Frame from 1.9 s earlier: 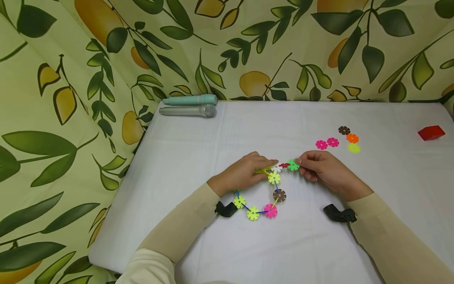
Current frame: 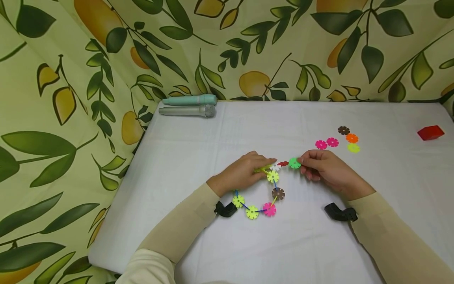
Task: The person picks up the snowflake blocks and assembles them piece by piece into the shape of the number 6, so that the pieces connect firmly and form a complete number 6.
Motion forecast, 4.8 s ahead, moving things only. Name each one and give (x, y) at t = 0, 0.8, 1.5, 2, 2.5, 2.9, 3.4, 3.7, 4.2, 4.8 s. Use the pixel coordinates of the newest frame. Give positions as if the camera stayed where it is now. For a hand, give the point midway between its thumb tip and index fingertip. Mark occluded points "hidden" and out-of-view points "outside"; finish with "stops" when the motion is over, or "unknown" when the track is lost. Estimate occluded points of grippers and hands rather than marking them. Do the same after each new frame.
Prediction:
multicolored snowflake block ring assembly: (258, 192) (258, 192) (258, 192) (258, 193) (258, 191) (261, 189) (270, 192) stops
green snowflake block: (294, 163) (291, 163) (294, 162) (295, 165) (290, 161) (274, 153) (258, 153) stops
yellow snowflake block: (353, 148) (353, 148) (353, 148) (353, 148) (353, 148) (353, 148) (353, 148) (353, 148) (340, 146) (286, 155)
left hand: (275, 169) (275, 169) (275, 168) (277, 172) (274, 167) (262, 167) (257, 181) (251, 154) (259, 150) (260, 150)
right hand: (303, 165) (300, 164) (301, 167) (300, 166) (301, 161) (330, 144) (369, 138) (364, 148) (349, 147) (294, 158)

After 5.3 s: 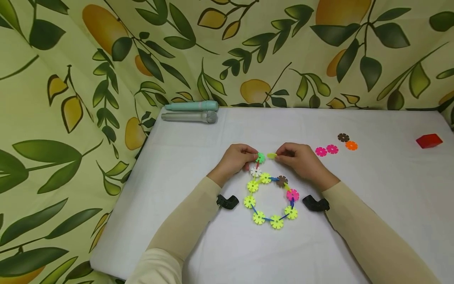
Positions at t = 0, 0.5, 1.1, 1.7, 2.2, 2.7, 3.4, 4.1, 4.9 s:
orange snowflake block: (351, 146) (351, 146) (351, 146) (351, 146) (351, 146) (351, 145) (306, 150) (273, 153) (271, 154)
right hand: (279, 159) (273, 156) (284, 147) (347, 129) (367, 138) (362, 145) (315, 147) (280, 154) (278, 154)

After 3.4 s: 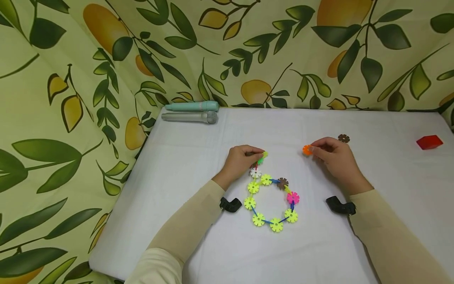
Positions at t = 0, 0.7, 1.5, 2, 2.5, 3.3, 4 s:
orange snowflake block: (307, 151) (273, 154) (271, 154) (267, 153) stops
right hand: (315, 148) (281, 155) (279, 154) (290, 145) (347, 123) (347, 134) (349, 136)

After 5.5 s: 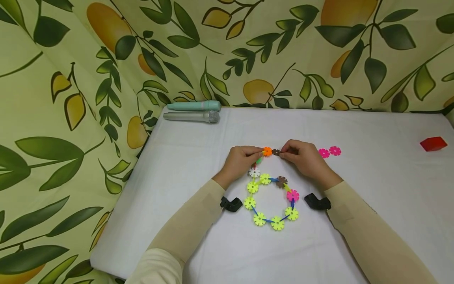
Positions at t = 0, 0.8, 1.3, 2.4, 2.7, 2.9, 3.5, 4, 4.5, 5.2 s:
pink snowflake block: (335, 151) (335, 151) (335, 151) (335, 151) (335, 151) (335, 151) (333, 148) (295, 153) (285, 156) (282, 155)
left hand: (266, 153) (267, 152) (267, 153) (265, 155) (265, 155) (264, 149) (265, 141) (277, 148) (277, 153) (278, 153)
right hand: (284, 155) (283, 154) (282, 154) (351, 132) (349, 140) (342, 148) (339, 148) (304, 154) (293, 156) (290, 154)

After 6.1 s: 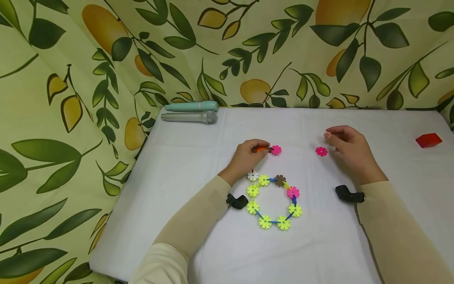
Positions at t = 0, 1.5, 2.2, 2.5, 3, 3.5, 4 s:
pink snowflake block: (321, 151) (286, 149) (284, 151) (283, 150) (282, 149) stops
right hand: (329, 133) (293, 152) (292, 151) (291, 151) (290, 150) (292, 151) (285, 182)

